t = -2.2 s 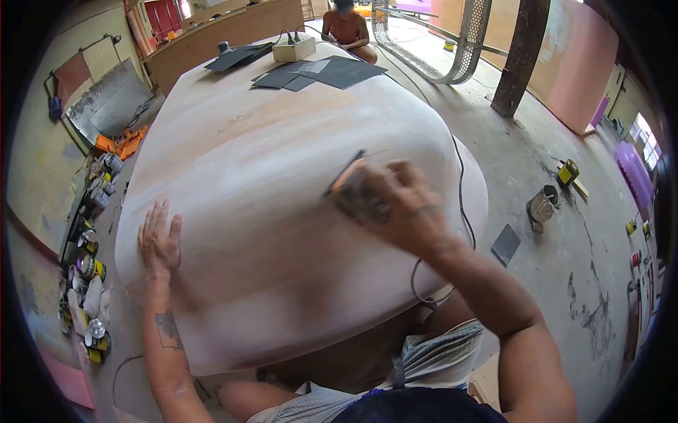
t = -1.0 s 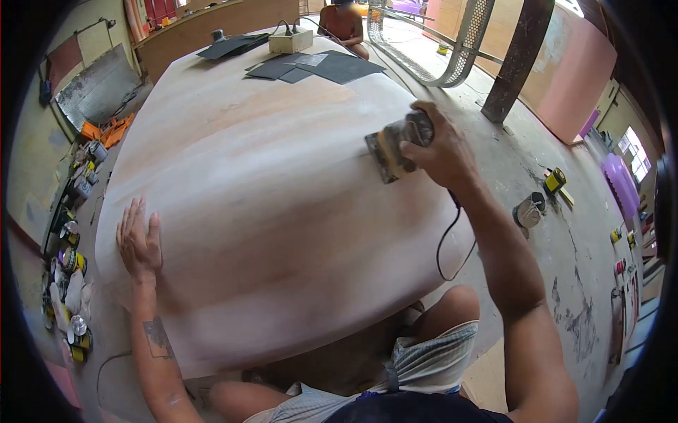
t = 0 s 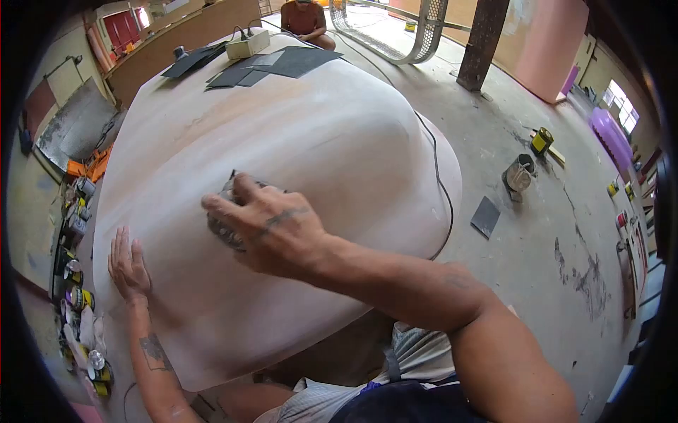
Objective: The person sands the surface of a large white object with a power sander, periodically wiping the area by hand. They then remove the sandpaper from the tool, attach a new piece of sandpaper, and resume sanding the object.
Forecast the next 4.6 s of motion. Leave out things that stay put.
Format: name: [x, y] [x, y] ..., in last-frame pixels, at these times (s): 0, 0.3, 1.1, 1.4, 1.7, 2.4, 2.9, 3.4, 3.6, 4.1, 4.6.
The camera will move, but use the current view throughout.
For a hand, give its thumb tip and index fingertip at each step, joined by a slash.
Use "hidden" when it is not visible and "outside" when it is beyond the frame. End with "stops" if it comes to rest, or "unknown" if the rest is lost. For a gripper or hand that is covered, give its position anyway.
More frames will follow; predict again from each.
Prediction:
orange and gray power sander: [231, 214] [361, 137] [336, 131] [293, 144] [268, 207] [262, 209] [331, 131] [286, 156] [366, 121] [191, 206] [156, 239]
left hand: [134, 241]/[123, 227] [134, 241]/[123, 228] [133, 242]/[121, 229] [133, 241]/[122, 229] [134, 242]/[122, 230] [132, 242]/[123, 230] [133, 240]/[122, 230] [132, 245]/[122, 231] [132, 243]/[122, 231] [132, 244]/[121, 233] [104, 235]/[109, 214]
right hand: [237, 238]/[214, 193] [360, 138]/[375, 98] [329, 122]/[344, 81] [287, 136]/[301, 92] [275, 237]/[259, 185] [265, 230]/[252, 184] [322, 124]/[336, 87] [280, 162]/[287, 111] [361, 110]/[370, 77] [194, 218]/[178, 169] [137, 283]/[120, 250]

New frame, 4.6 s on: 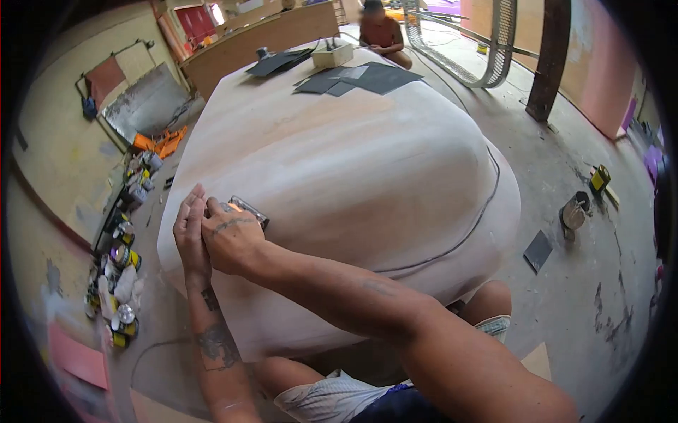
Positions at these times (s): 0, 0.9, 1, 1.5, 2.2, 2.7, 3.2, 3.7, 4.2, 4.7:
orange and gray power sander: [244, 215] [467, 145] [459, 145] [285, 203] [169, 241] [317, 177] [363, 172] [190, 238] [168, 261] [288, 194]
left hand: [195, 200]/[200, 185] [513, 127]/[506, 126] [507, 127]/[500, 125] [273, 138]/[282, 143] [140, 196]/[151, 202] [294, 109]/[298, 121] [357, 106]/[354, 113] [158, 189]/[168, 192] [133, 219]/[147, 221] [256, 144]/[267, 149]
right hand: [216, 248]/[206, 217] [484, 156]/[490, 134] [478, 155]/[485, 131] [276, 200]/[274, 169] [152, 243]/[158, 229] [299, 170]/[298, 147] [351, 164]/[353, 143] [174, 238]/[174, 214] [159, 261]/[156, 240] [294, 206]/[283, 162]

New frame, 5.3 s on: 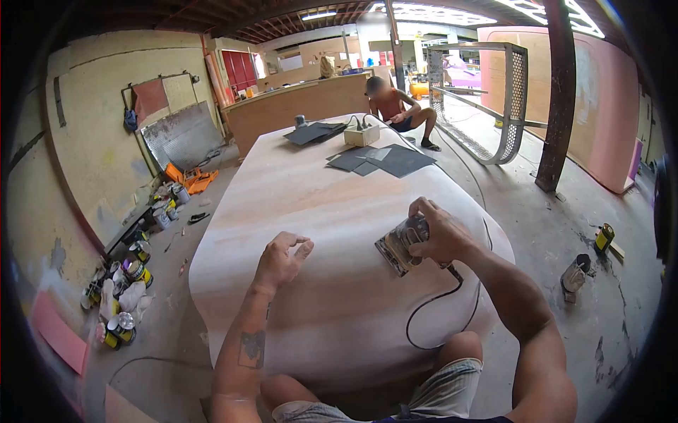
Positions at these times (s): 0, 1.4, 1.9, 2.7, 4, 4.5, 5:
orange and gray power sander: [405, 243] [556, 231] [447, 302] [373, 357] [367, 363] [370, 379] [376, 393]
fresh black sandpaper sheet: hidden [331, 160] [307, 228] stops
worn sandpaper sheet with yellowish back: hidden [539, 219] [418, 294] [350, 339] [344, 349] hidden hidden
left hand: [312, 243]/[305, 241] [316, 160]/[311, 161] [370, 332]/[355, 294] [338, 363]/[359, 345] [349, 383]/[360, 375] [348, 398]/[341, 369] [352, 401]/[337, 394]
right hand: [415, 251]/[415, 215] [576, 247]/[567, 243] [474, 311]/[475, 278] [378, 386]/[413, 359] [380, 387]/[398, 354] [385, 387]/[380, 349] [383, 394]/[381, 361]

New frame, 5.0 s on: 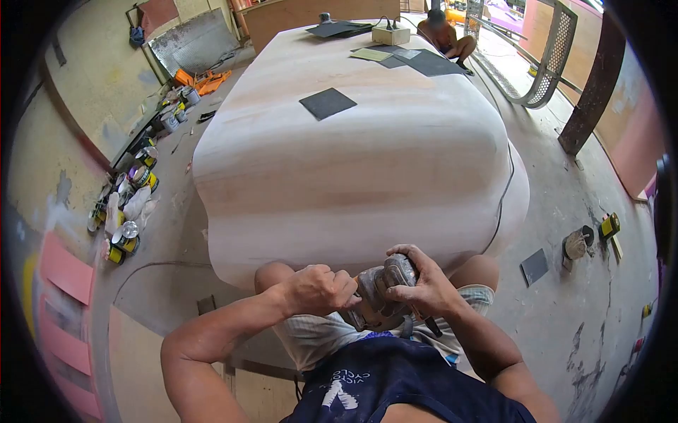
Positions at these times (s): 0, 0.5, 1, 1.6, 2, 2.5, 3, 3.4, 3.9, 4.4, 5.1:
orange and gray power sander: [381, 291] [374, 279] [390, 268] [453, 231] [417, 215] [404, 212] [400, 212] [406, 214] [427, 209] [431, 212] [433, 213]
fresh black sandpaper sheet: [327, 103] [327, 103] [327, 103] [327, 103] [327, 103] [327, 103] [327, 103] [327, 103] [327, 103] [327, 103] [349, 98]
worn sandpaper sheet with yellowish back: hidden hidden [352, 274] [219, 219] [207, 304] hidden hidden hidden hidden hidden hidden
left hand: [353, 299]/[338, 288] [348, 270]/[335, 256] [350, 278]/[362, 286] [210, 240]/[220, 252] [220, 309]/[214, 305] [356, 341]/[361, 329] [409, 384]/[409, 374] [409, 351]/[407, 346] [421, 347]/[425, 334] [336, 161]/[329, 158] [344, 96]/[332, 99]
right hand: [390, 292]/[392, 253] [387, 288]/[392, 244] [411, 278]/[419, 231] [470, 259]/[495, 212] [417, 231]/[438, 200] [398, 233]/[415, 203] [357, 243]/[369, 209] [401, 244]/[411, 208] [426, 243]/[437, 211] [426, 250]/[443, 216] [442, 241]/[468, 218]

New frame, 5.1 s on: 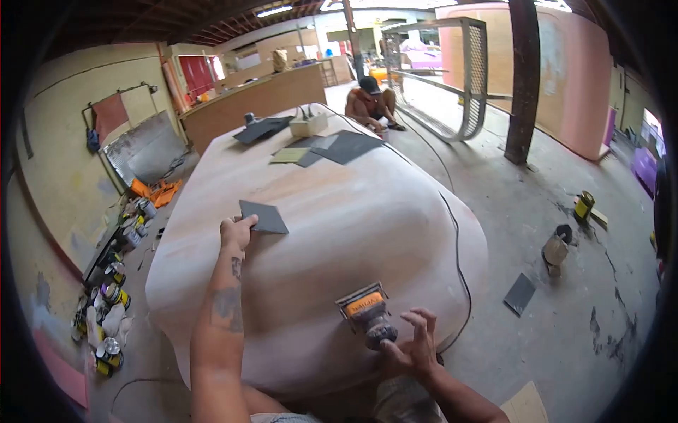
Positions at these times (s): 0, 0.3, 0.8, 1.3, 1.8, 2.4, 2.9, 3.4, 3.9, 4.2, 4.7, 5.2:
fresh black sandpaper sheet: [264, 218] [348, 252] [343, 263] stops
left hand: [259, 217]/[250, 221] [329, 267]/[327, 267] [337, 294]/[332, 303] [337, 295]/[329, 303] [339, 298]/[328, 303] [335, 297]/[333, 304] [336, 298]/[334, 304] [338, 299]/[333, 306] [338, 295]/[334, 299] [345, 293]/[345, 295] [345, 312]/[347, 310] [351, 321]/[347, 309]
right hand: [385, 341]/[404, 312] [391, 287]/[393, 272] [372, 277]/[377, 276] [373, 279]/[378, 278] [374, 280]/[383, 280] [370, 279]/[384, 283] [370, 280]/[382, 284] [361, 280]/[368, 282] [362, 283]/[362, 283] [357, 283]/[360, 281] stops

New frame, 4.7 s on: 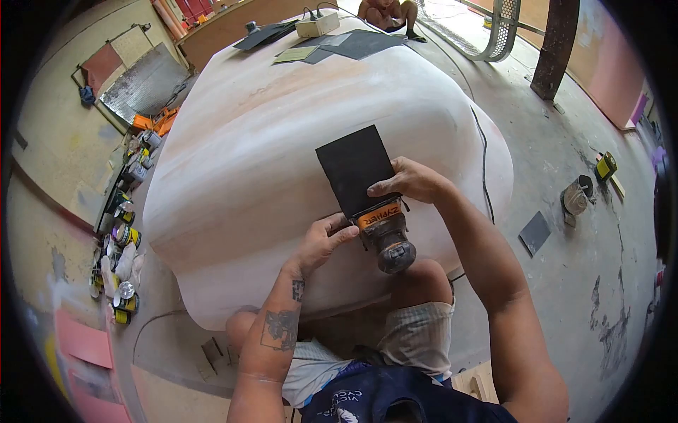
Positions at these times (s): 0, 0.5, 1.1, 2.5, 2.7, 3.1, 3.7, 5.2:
orange and gray power sander: [385, 233] [385, 232] [386, 233] [398, 252] [394, 265] [385, 248] [393, 235] [400, 238]
fresh black sandpaper sheet: [356, 169] [356, 170] [357, 169] [398, 214] [393, 226] [367, 212] [383, 209] [392, 211]
left hand: [358, 225]/[360, 223] [364, 237]/[359, 222] [351, 232]/[352, 218] [416, 251]/[390, 229] [405, 254]/[378, 233] [368, 264]/[353, 227] [398, 248]/[381, 214] [385, 221]/[380, 206]
right hand: [370, 192]/[371, 187] [370, 195]/[372, 189] [371, 194]/[372, 190] [403, 305]/[403, 293] [414, 294]/[376, 300] [397, 289]/[410, 252] [423, 275]/[415, 245] [405, 203]/[397, 203]

